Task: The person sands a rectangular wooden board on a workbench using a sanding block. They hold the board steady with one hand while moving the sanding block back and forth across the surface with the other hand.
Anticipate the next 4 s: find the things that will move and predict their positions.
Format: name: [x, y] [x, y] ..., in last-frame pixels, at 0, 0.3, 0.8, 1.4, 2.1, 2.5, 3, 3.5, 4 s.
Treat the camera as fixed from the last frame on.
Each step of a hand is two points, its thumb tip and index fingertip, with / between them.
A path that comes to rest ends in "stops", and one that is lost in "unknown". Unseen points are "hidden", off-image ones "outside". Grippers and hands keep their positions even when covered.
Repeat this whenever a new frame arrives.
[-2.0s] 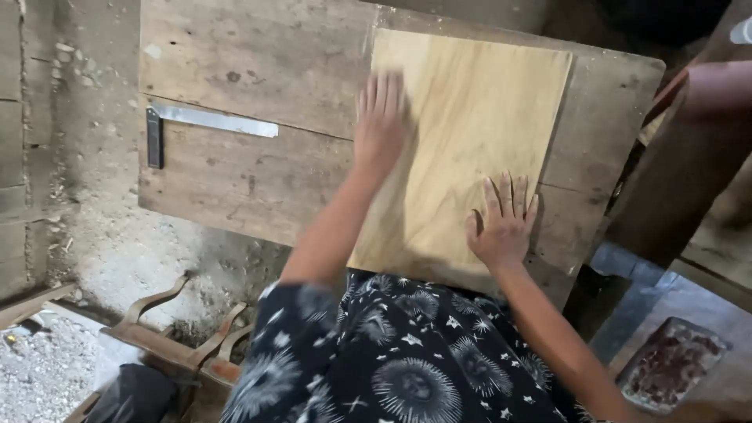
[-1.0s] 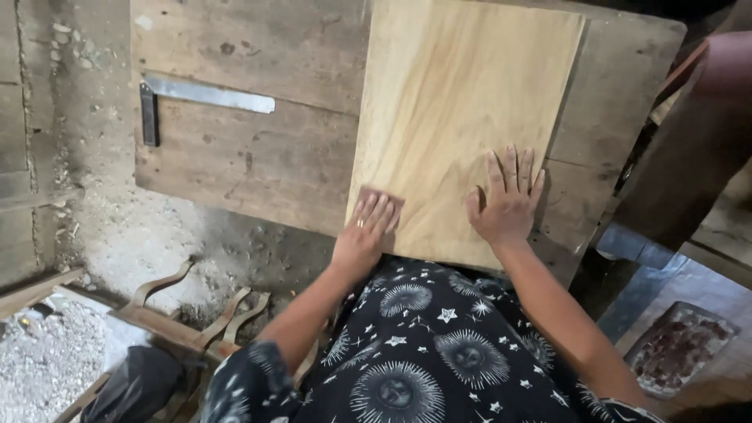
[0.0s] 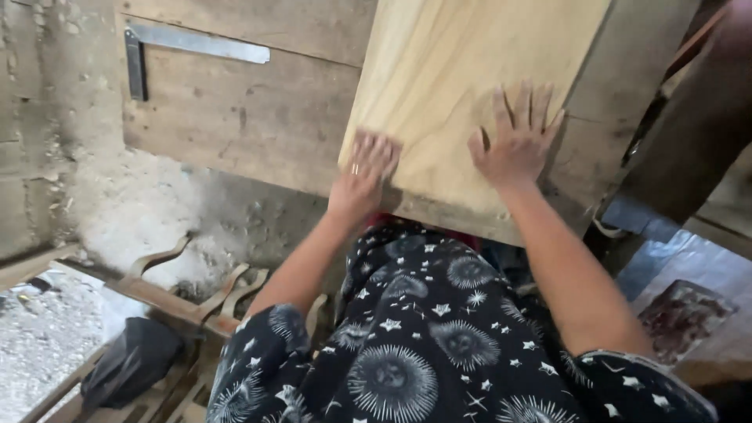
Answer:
light rectangular wooden board: [474, 76] [482, 77] [467, 84] [473, 63] [473, 66] [469, 77] [472, 110] [464, 130] [462, 138]
small reddish-brown sanding block: [376, 150] [392, 30] [369, 86] [356, 92] [407, 72] [440, 90] [439, 217] [419, 217] [421, 210]
left hand: [372, 172]/[396, 149] [401, 54]/[404, 15] [364, 105]/[389, 77] [374, 111]/[378, 82] [410, 95]/[424, 68] [397, 116]/[349, 59] [397, 152]/[379, 118] [386, 144]/[371, 118] [392, 150]/[372, 119]
right hand: [478, 130]/[498, 89] [469, 129]/[490, 84] [468, 130]/[487, 89] [469, 131]/[489, 87] [471, 127]/[489, 86] [442, 114]/[435, 93] [417, 240]/[419, 216] [407, 228]/[401, 208] [406, 216]/[407, 200]

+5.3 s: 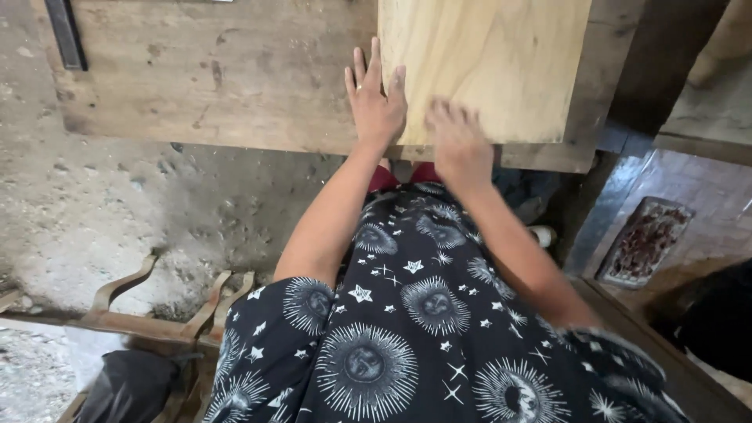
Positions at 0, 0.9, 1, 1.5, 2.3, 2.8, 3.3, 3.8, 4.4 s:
small reddish-brown sanding block: [451, 119] [452, 114] [450, 85] [456, 93] [480, 65] [487, 32] [483, 122] [493, 83] [503, 46]
left hand: [400, 69]/[378, 41] [399, 67]/[378, 39] [397, 66]/[376, 38] [399, 66]/[379, 38] [425, 76]/[374, 37] [421, 71]/[375, 36] [421, 71]/[376, 38] [422, 69]/[377, 36] [414, 63]/[376, 35]
right hand: [432, 121]/[430, 100] [431, 116]/[429, 105] [430, 98]/[428, 84] [459, 97]/[437, 90] [467, 75]/[456, 58] [462, 56]/[480, 20] [476, 133]/[468, 116] [491, 81]/[479, 69] [495, 63]/[490, 36]

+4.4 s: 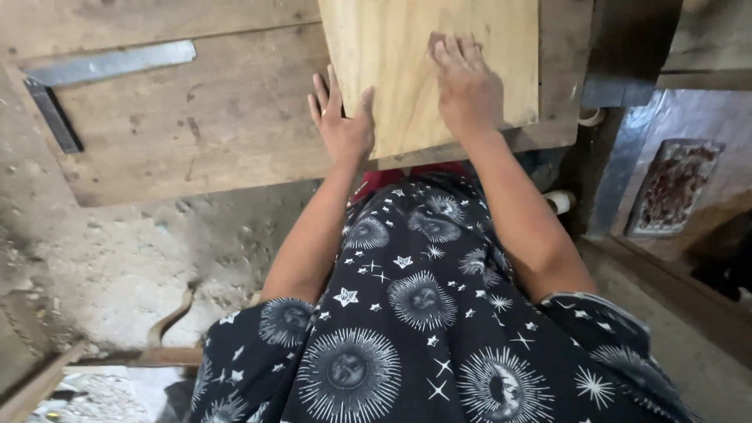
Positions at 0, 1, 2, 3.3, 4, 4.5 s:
light rectangular wooden board: [430, 49] [422, 2] outside [434, 8] outside [430, 11]
small reddish-brown sanding block: [452, 52] [486, 74] [518, 41] [528, 126] [525, 81] [508, 105]
left hand: [369, 88]/[329, 69] [355, 89]/[331, 78] [360, 90]/[334, 77] [366, 88]/[337, 68] [363, 87]/[345, 66] [386, 101]/[331, 74]
right hand: [448, 70]/[439, 45] [467, 84]/[459, 66] [503, 56]/[497, 24] [510, 144]/[508, 119] [509, 89]/[494, 69] [493, 120]/[478, 99]

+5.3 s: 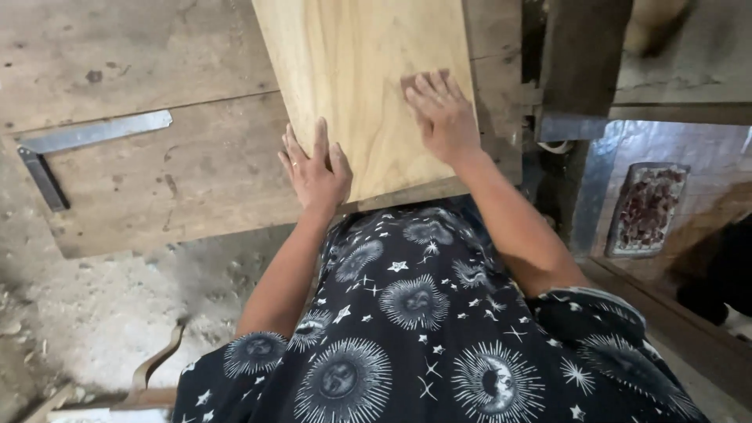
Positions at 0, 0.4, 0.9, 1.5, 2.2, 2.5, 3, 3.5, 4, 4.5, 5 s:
light rectangular wooden board: [376, 78] [372, 72] [373, 78] [362, 44] [362, 29] [363, 33] [356, 30] stops
small reddish-brown sanding block: [425, 90] [454, 174] [452, 70] [417, 91] [393, 12] outside [395, 32] [403, 46] outside outside outside
left hand: [335, 148]/[324, 119] [335, 143]/[321, 117] [339, 143]/[322, 117] [336, 119]/[291, 100] [335, 121]/[289, 101] [335, 125]/[288, 102] [335, 121]/[288, 102] [334, 119]/[287, 90] [336, 114]/[289, 98] stops
right hand: [414, 107]/[407, 90] [443, 188]/[432, 177] [442, 93]/[436, 69] [400, 108]/[396, 90] [381, 31]/[369, 10] outside [373, 53]/[367, 34] [385, 66]/[377, 42] outside outside outside

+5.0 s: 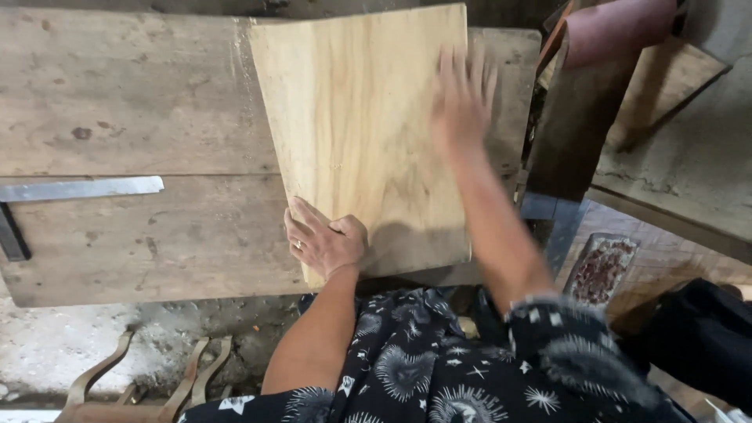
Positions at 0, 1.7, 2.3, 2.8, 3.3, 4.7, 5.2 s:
light rectangular wooden board: [370, 141] [372, 159] [373, 161] [368, 162] [368, 164] [368, 151] [371, 167]
small reddish-brown sanding block: [465, 71] [436, 169] [426, 97] [434, 261] [406, 115] hidden [413, 272]
right hand: [452, 89]/[448, 44] [412, 180]/[409, 153] [401, 89]/[404, 72] [415, 276]/[413, 253] [385, 127]/[383, 108] unknown

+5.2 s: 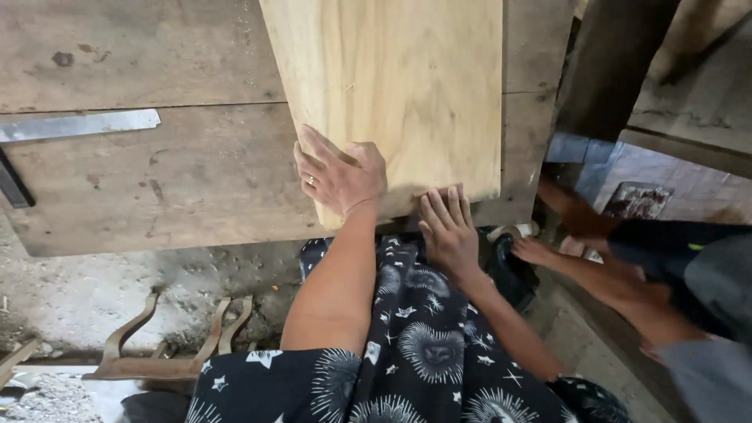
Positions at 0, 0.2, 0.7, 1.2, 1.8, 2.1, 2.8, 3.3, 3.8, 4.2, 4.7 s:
light rectangular wooden board: [394, 82] [390, 77] [392, 98] [391, 91] [383, 74] [385, 85] [384, 71] [384, 74] [384, 88] [381, 82] [380, 71]
small reddish-brown sanding block: [443, 203] [432, 131] [422, 199] [443, 143] [470, 68] [456, 99] [428, 159] [410, 198] [400, 193] [392, 189] hidden
left hand: [352, 146]/[301, 127] [351, 144]/[300, 127] [348, 146]/[302, 129] [343, 146]/[298, 129] [344, 142]/[295, 124] [345, 149]/[298, 131] [342, 147]/[297, 129] [331, 136]/[284, 115] [324, 135]/[279, 114] [327, 135]/[276, 112] [322, 134]/[283, 124]
right hand: [420, 214]/[419, 189] [411, 156]/[405, 125] [398, 207]/[397, 180] unknown

